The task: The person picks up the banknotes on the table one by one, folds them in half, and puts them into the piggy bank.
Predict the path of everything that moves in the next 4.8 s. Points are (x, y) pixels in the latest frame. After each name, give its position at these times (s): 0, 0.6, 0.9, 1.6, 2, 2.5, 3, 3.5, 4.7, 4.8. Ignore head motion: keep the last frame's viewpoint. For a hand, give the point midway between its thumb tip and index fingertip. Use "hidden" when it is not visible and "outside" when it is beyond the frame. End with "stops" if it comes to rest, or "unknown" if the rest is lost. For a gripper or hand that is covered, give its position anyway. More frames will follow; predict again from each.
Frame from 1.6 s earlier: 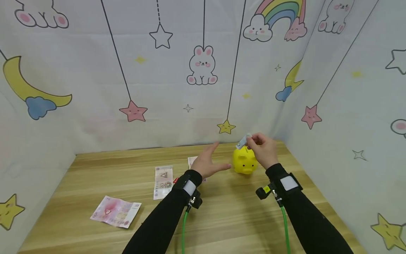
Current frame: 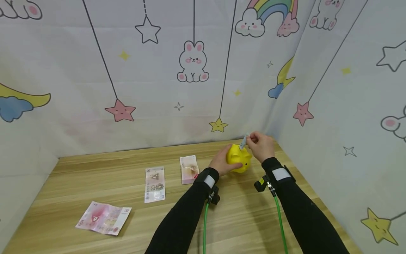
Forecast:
right hand: (243, 139) (241, 139) (239, 141) (238, 146) (238, 148) (237, 147) stops

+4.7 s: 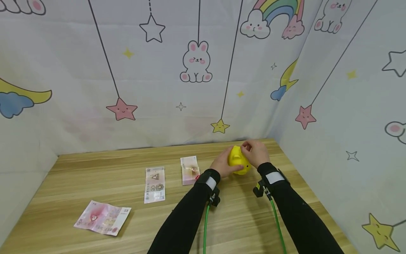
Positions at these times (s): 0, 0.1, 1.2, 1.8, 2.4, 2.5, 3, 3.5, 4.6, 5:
left hand: (235, 155) (235, 155) (235, 155) (187, 147) (130, 166) (112, 174) (78, 199) (80, 207) (86, 209) (84, 208)
right hand: (238, 146) (238, 146) (237, 146) (216, 147) (198, 155) (196, 158) (194, 166) (197, 176) (201, 177) (201, 177)

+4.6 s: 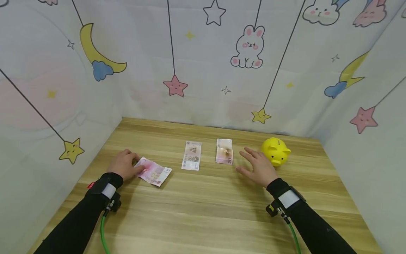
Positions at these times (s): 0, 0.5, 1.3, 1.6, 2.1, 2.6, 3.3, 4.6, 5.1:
pink 100-yuan banknote: (153, 171) (152, 171) (166, 150) (185, 136) (213, 132) (219, 134) (220, 135) stops
left hand: (140, 164) (139, 163) (153, 142) (170, 130) (193, 127) (200, 129) (206, 131) (217, 133) (217, 134)
right hand: (235, 160) (235, 160) (231, 154) (229, 147) (230, 133) (231, 133) (226, 133) (221, 133) (222, 132)

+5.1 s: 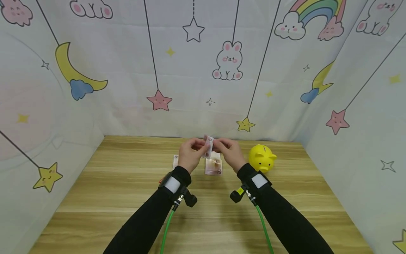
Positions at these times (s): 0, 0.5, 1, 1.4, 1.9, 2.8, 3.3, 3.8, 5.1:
left hand: (205, 144) (207, 147) (210, 149) (208, 150) (197, 142) (198, 142) (197, 142) (196, 141) (197, 149)

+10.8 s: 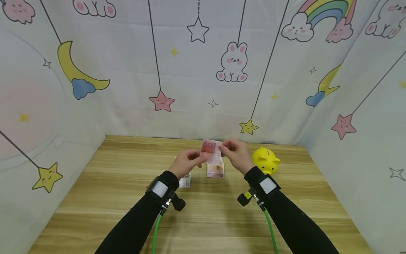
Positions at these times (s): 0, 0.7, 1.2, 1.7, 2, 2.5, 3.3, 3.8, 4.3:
left hand: (203, 158) (204, 156) (203, 153) (201, 149) stops

